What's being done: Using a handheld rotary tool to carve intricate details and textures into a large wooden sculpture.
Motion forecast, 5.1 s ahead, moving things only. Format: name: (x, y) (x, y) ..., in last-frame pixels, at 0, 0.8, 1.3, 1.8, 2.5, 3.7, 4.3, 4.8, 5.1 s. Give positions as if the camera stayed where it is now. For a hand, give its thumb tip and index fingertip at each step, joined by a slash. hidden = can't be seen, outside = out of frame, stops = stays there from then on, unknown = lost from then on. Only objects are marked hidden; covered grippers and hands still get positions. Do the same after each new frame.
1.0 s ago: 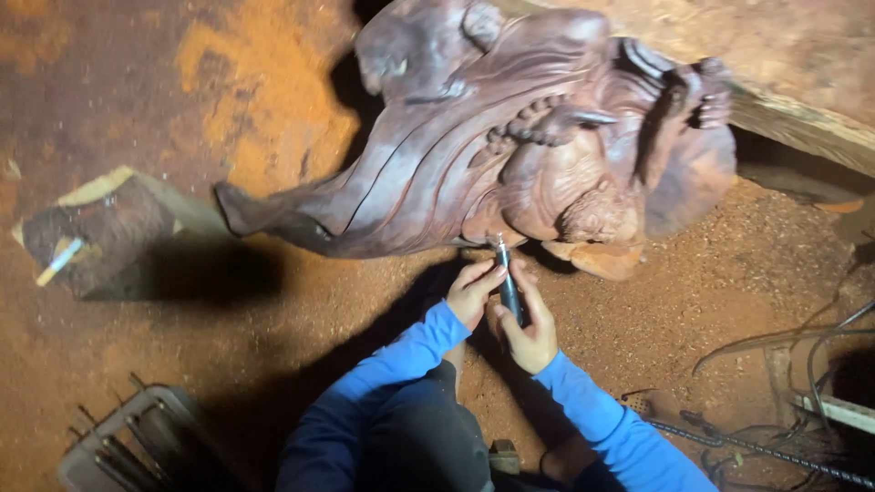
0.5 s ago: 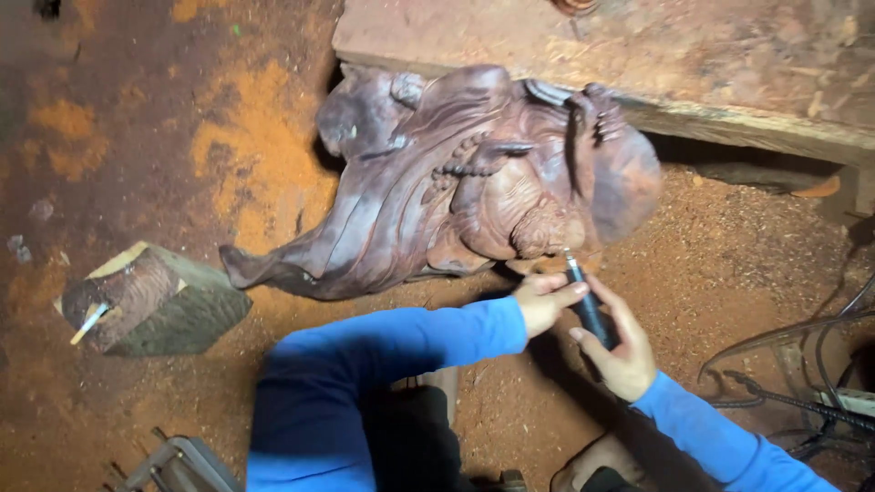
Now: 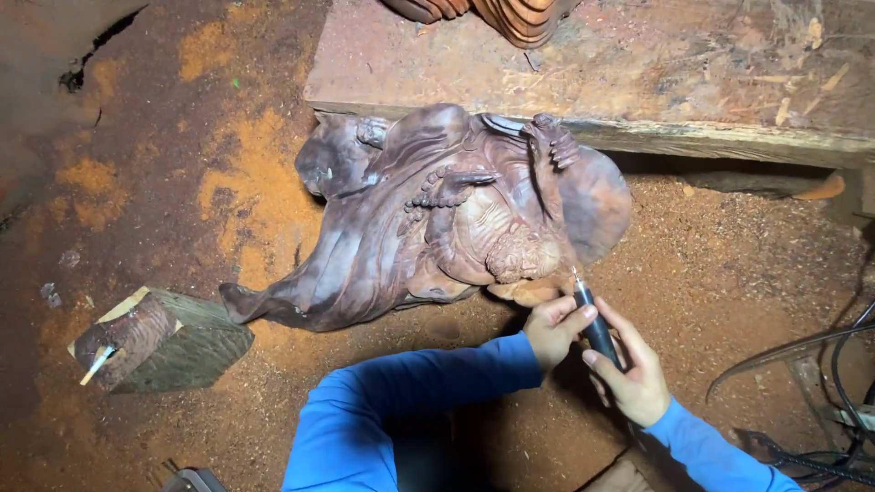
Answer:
black handheld rotary tool: (595, 325) (573, 276) (568, 253) (571, 252) (550, 252) stops
left hand: (587, 314)/(595, 317) (575, 249)/(579, 252) (573, 220)/(584, 227) (576, 222)/(585, 228) (564, 222)/(574, 228) stops
right hand: (589, 364)/(599, 302) (558, 298)/(577, 246) (550, 271)/(571, 222) (553, 272)/(575, 225) (524, 268)/(558, 231) stops

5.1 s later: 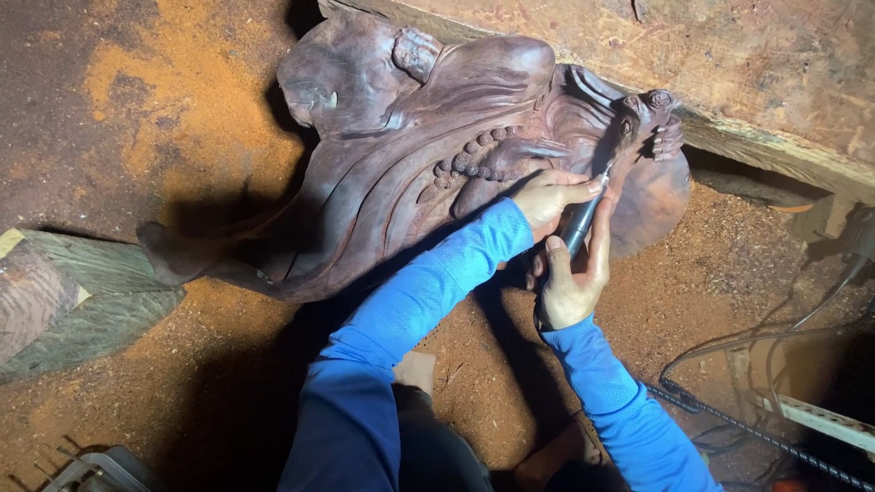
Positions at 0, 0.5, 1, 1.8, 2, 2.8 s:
black handheld rotary tool: (580, 220) (579, 221) (607, 194) (606, 234) (613, 213) (611, 209)
left hand: (607, 188)/(604, 189) (609, 186)/(594, 184) (612, 162)/(610, 164) (620, 200)/(619, 188) (634, 185)/(638, 180) (613, 187)/(630, 182)
right hand: (559, 235)/(614, 201) (561, 234)/(616, 198) (587, 230)/(632, 179) (589, 257)/(637, 200) (579, 242)/(639, 194) (584, 236)/(643, 190)

